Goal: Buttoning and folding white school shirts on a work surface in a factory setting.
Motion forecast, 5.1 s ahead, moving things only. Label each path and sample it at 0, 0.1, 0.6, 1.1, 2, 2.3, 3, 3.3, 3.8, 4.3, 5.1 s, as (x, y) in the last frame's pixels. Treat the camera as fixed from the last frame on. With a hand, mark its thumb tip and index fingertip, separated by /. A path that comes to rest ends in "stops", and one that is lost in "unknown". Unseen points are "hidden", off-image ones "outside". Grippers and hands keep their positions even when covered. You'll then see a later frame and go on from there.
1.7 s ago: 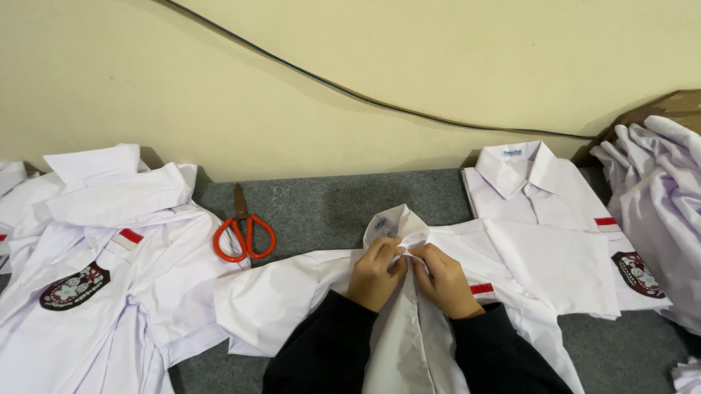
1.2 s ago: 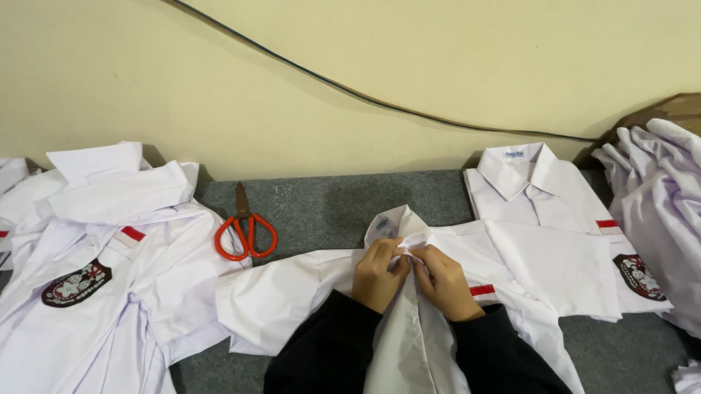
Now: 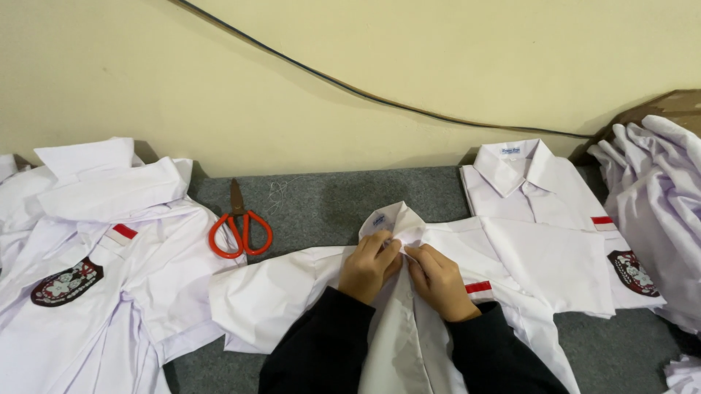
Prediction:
left hand: (399, 249)/(398, 244) (399, 250)/(398, 245) (399, 248)/(397, 246) (403, 253)/(410, 247) (401, 251)/(380, 242) (396, 252)/(379, 244) (406, 256)/(392, 248) (404, 258)/(392, 249) (397, 253)/(385, 245) (398, 252)/(378, 240) (395, 256)/(378, 243)
right hand: (412, 254)/(404, 252) (412, 253)/(404, 251) (411, 252)/(407, 251) (404, 253)/(406, 250) (400, 257)/(404, 259) (403, 258)/(405, 260) (406, 258)/(405, 260) (408, 260)/(405, 261) (406, 258)/(406, 263) (397, 267)/(406, 264) (403, 263)/(403, 266)

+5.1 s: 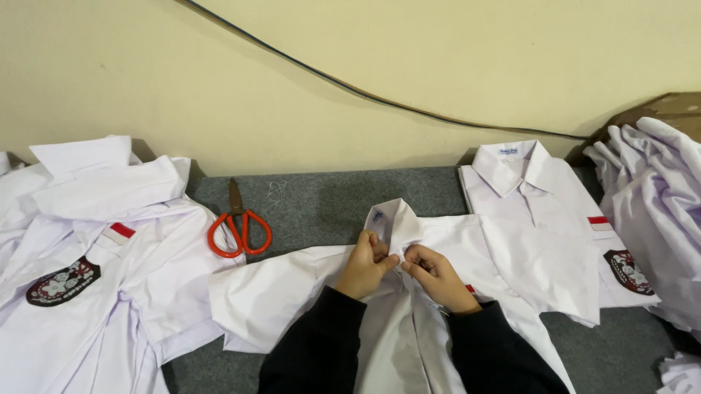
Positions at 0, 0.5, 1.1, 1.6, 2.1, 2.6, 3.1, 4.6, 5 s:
white short-sleeved school shirt with badge: (406, 322) (406, 323) (410, 319) (411, 320) (424, 327) (420, 338) (418, 349) (417, 353) (417, 342)
left hand: (394, 256)/(377, 243) (396, 256)/(378, 244) (409, 256)/(400, 235) (403, 264)/(399, 259) (412, 267)/(418, 276) (417, 253)/(403, 249) (378, 239)/(374, 226) (387, 253)/(381, 246) (348, 233)/(342, 209)
right hand: (403, 264)/(403, 267) (403, 262)/(404, 266) (427, 240)/(427, 242) (412, 260)/(427, 239) (414, 231)/(433, 228) (431, 228)/(437, 222) (452, 237)/(451, 227) (410, 276)/(417, 268) (461, 234)/(463, 222)

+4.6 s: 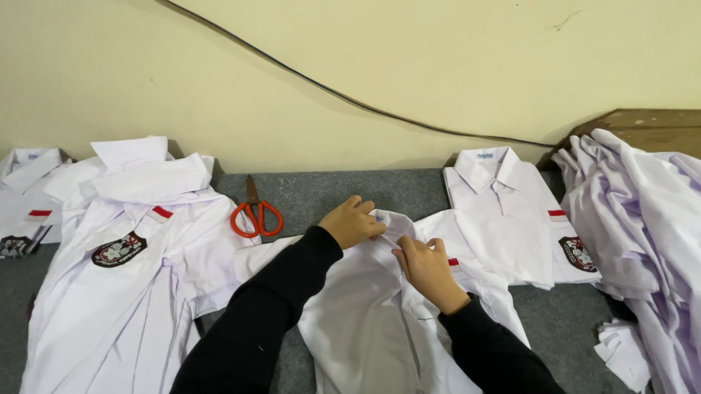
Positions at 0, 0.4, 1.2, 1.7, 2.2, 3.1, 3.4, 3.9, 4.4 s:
white short-sleeved school shirt with badge: (399, 313) (399, 304) (401, 302) (393, 292) (403, 283) (408, 311) (409, 309) (407, 324) (407, 323)
left hand: (377, 235)/(372, 229) (345, 217)/(341, 198) (304, 217)/(307, 203) (352, 222)/(351, 212) (364, 196)/(362, 186) (379, 217)/(372, 192) (371, 207)/(361, 205) (415, 250)/(405, 235) (422, 253)/(408, 236)
right hand: (395, 252)/(401, 247) (435, 217)/(438, 208) (488, 220)/(502, 191) (410, 222)/(414, 201) (437, 197)/(436, 182) (449, 210)/(450, 199) (452, 206)/(452, 209) (444, 219)/(440, 204) (452, 208)/(452, 186)

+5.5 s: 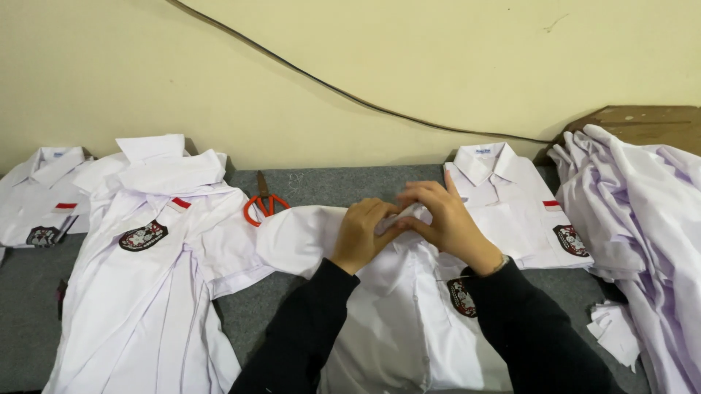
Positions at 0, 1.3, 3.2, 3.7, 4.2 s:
white short-sleeved school shirt with badge: (414, 302) (407, 309) (386, 283) (390, 289) (387, 291)
left hand: (409, 226)/(398, 215) (337, 251)/(342, 216) (309, 365)/(279, 359) unknown
right hand: (397, 224)/(403, 205) (438, 232)/(436, 214) (493, 358)/(515, 372) (554, 354)/(553, 347) (550, 349)/(565, 331)

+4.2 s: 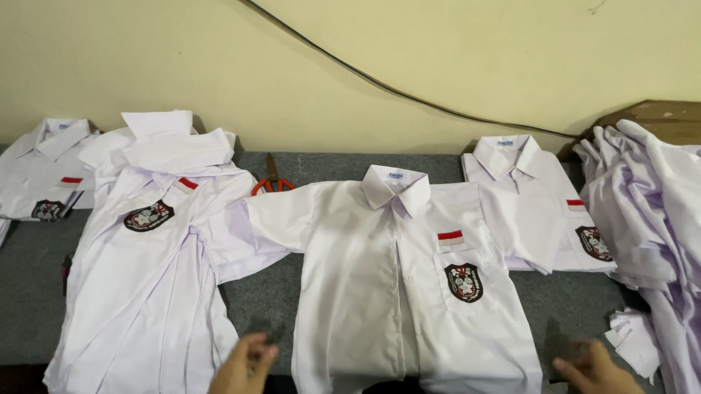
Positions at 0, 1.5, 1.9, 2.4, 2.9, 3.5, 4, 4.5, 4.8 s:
left hand: (264, 330)/(262, 322) (260, 246)/(237, 244) (250, 236)/(232, 218) (386, 332)/(366, 336) (405, 374)/(395, 370) (387, 265)/(383, 279) (400, 239)/(399, 215) (406, 186)/(401, 194) (426, 185)/(414, 184)
right hand: (565, 353)/(581, 335) (558, 254)/(558, 259) (560, 241)/(568, 252) (432, 303)/(448, 310) (430, 342)/(435, 338) (417, 330)/(418, 329) (379, 300)/(390, 263) (449, 218)/(449, 212) (453, 193)/(453, 184)

